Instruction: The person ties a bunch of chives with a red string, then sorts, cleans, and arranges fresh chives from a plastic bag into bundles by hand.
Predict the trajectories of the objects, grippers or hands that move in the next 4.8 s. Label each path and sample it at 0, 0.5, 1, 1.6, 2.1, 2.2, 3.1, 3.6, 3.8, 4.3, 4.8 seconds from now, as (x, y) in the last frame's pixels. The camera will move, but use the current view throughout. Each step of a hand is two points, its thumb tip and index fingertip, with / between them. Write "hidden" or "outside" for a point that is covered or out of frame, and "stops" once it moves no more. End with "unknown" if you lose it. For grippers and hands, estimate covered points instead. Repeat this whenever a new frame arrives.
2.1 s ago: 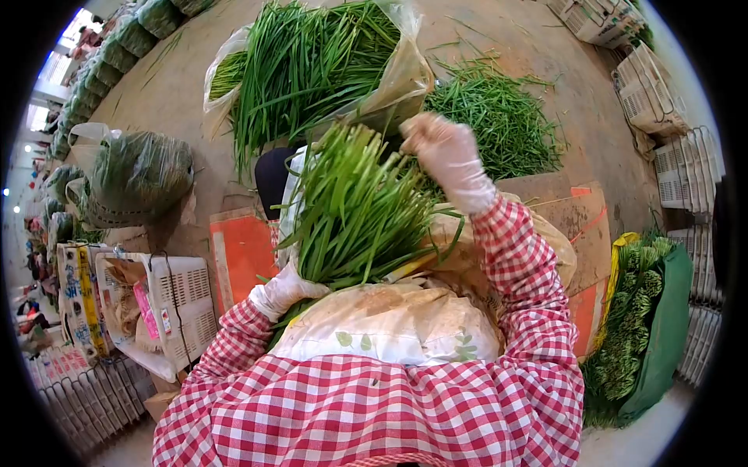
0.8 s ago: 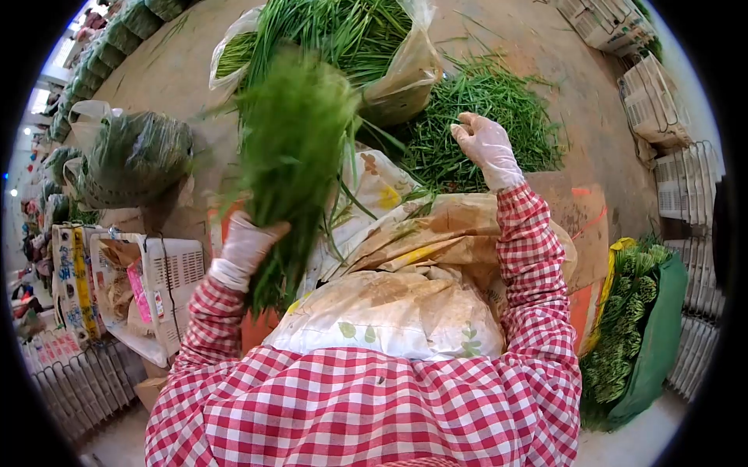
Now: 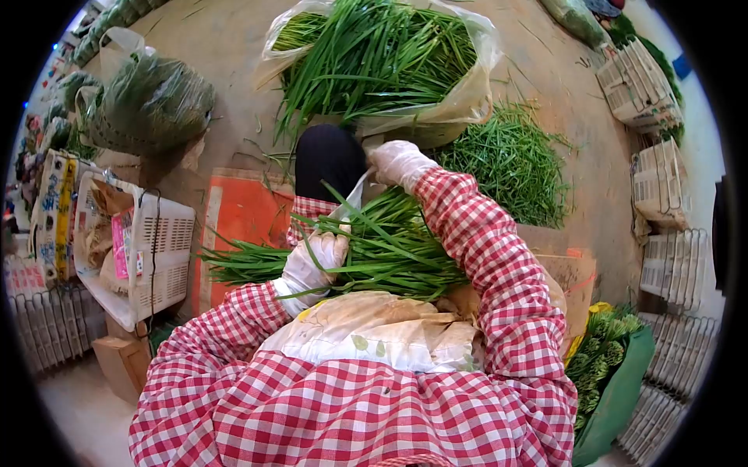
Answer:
bunch of green chives: (368, 251) (365, 257) (370, 252) (345, 240) (359, 239) (357, 238) (359, 246) (350, 244) (354, 248) (348, 247) (354, 249)
left hand: (341, 251)/(349, 229) (332, 258)/(338, 230) (319, 249)/(319, 234) (314, 263)/(310, 235) (318, 257)/(313, 226) (318, 257)/(313, 225) (320, 263)/(308, 228) (322, 264)/(305, 224) (315, 259)/(311, 221) (313, 250)/(317, 222) (319, 252)/(330, 231)
right hand: (387, 175)/(376, 163) (294, 121)/(282, 105) (410, 139)/(409, 147) (389, 209)/(402, 189) (494, 143)/(502, 145) (513, 151)/(525, 143) (495, 188)/(496, 133) (456, 192)/(448, 181) (490, 191)/(486, 187) (394, 224)/(409, 204) (465, 170)/(462, 143)

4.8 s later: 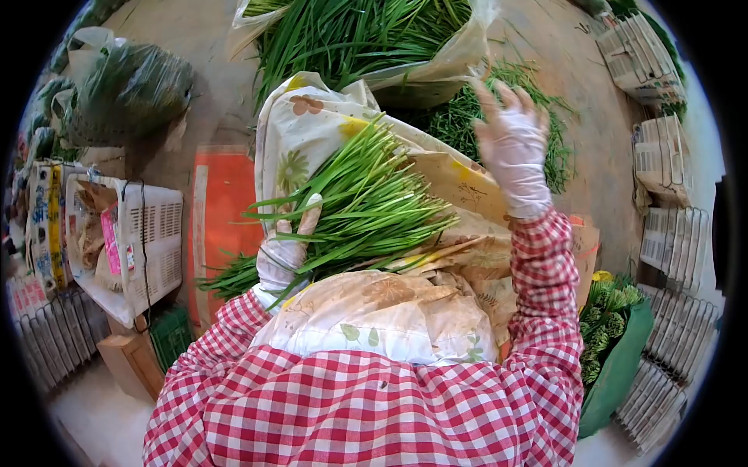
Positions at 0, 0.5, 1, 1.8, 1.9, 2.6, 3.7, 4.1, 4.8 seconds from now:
bunch of green chives: (341, 219) (346, 224) (338, 223) (341, 217) (340, 216) (346, 217) (293, 181) (315, 193) (326, 195)
left hand: (303, 226)/(313, 203) (307, 231)/(318, 207) (299, 229)/(318, 204) (292, 230)/(295, 200) (292, 229)/(295, 200) (297, 230)/(312, 204) (272, 252)/(278, 209) (295, 270)/(299, 222) (308, 282)/(315, 244)
right hand: (459, 130)/(454, 100) (434, 158)/(425, 165) (363, 197)/(382, 180) (406, 176)/(408, 160) (399, 182)/(397, 172) (464, 103)/(482, 99) (481, 95)/(475, 89) (450, 102)/(446, 64) (502, 92)/(506, 80)

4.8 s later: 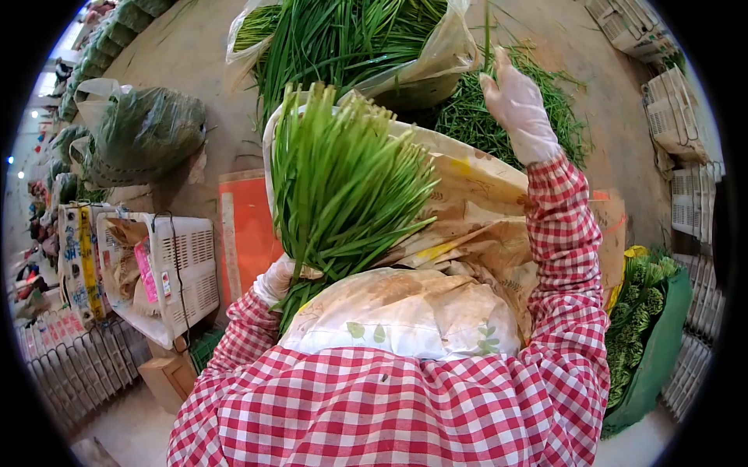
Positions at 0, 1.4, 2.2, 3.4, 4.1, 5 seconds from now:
bunch of green chives: (333, 204) (359, 200) (361, 206) (357, 198) (327, 200) (333, 196)
left hand: (324, 287)/(329, 251) (351, 270)/(356, 235) (346, 281)/(352, 246) (341, 244)/(353, 224) (301, 261)/(326, 243) (304, 260)/(330, 247)
right hand: (484, 73)/(486, 61) (411, 156)/(388, 133) (415, 122)/(410, 119) (377, 66)/(375, 63) (433, 123)/(425, 122) (380, 116)/(378, 105)

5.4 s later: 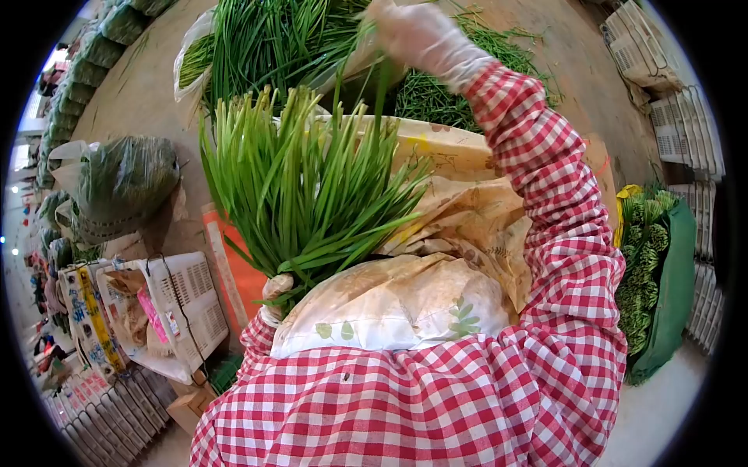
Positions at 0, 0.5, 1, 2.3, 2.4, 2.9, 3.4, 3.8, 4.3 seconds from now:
bunch of green chives: (302, 208) (298, 202) (302, 200) (502, 68) (532, 78) (396, 157) (328, 150) (281, 138) (297, 137)
left hand: (282, 265)/(306, 249) (281, 267)/(306, 253) (282, 263)/(307, 251) (406, 273)/(447, 190) (295, 177)/(336, 148) (319, 114)/(374, 78) (318, 108)/(337, 96) (257, 97)/(325, 44) (277, 99)/(338, 61)
right hand: (375, 23)/(379, 16) (380, 172)/(360, 151) (444, 44)/(443, 39) (524, 71)/(436, 67) (548, 89)/(455, 84) (413, 188)/(421, 158) (352, 196)/(377, 151) (358, 125)/(362, 131) (306, 24)/(308, 28)

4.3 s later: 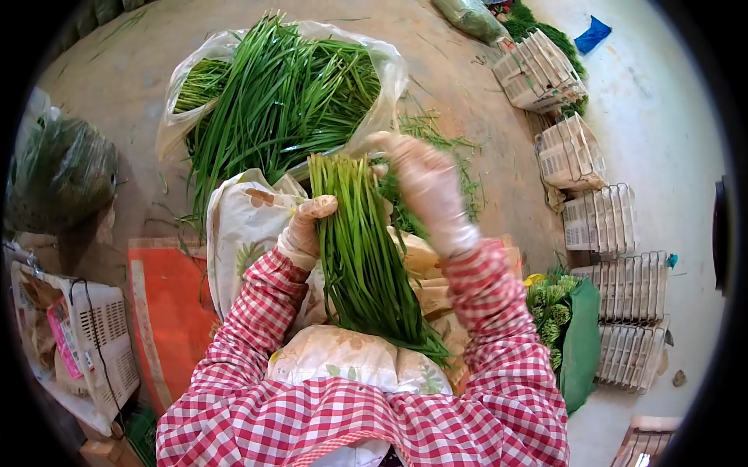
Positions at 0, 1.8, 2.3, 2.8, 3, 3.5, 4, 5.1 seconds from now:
bunch of green chives: (362, 255) hidden (572, 279) (503, 309) (502, 292) stops
bunch of green chives: (248, 96) (248, 96) (248, 96) (248, 96) (248, 96) (248, 96) (269, 92) (269, 82)

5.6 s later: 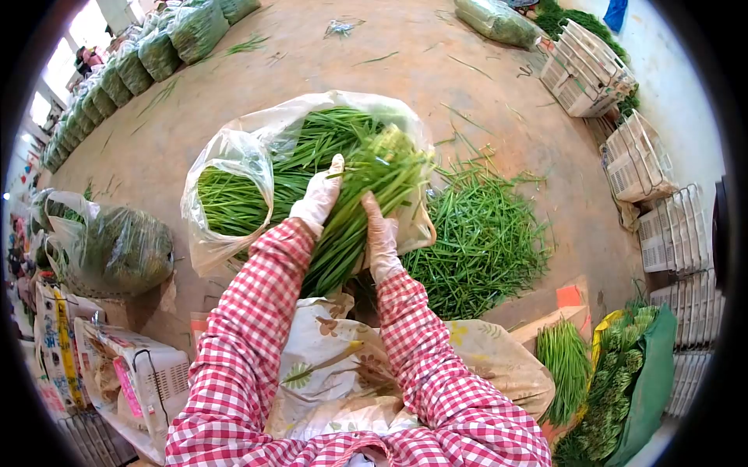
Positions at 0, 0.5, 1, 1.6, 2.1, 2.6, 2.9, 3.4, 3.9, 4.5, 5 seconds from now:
bunch of green chives: (360, 204) (346, 206) (295, 150) (521, 361) (514, 399) (511, 423) (514, 417) (515, 374) (445, 342) (479, 313) (347, 377)
left hand: (335, 158)/(346, 177) (317, 183)/(332, 189) (211, 197)/(224, 146) (523, 316)/(544, 309) (510, 347)/(523, 355) (522, 371)/(531, 379) (522, 369)/(538, 371) (472, 330)/(505, 331) (411, 308)/(436, 311) (451, 356)/(492, 345) (322, 466)/(363, 431)
right hand: (365, 197)/(370, 192) (346, 223)/(346, 201) (268, 229)/(279, 161) (539, 280)/(521, 285) (520, 340)/(503, 338) (531, 381)/(517, 373) (533, 368)/(525, 351) (473, 351)/(480, 336) (419, 325)/(431, 326) (425, 423)/(449, 391) (501, 466)/(629, 435)

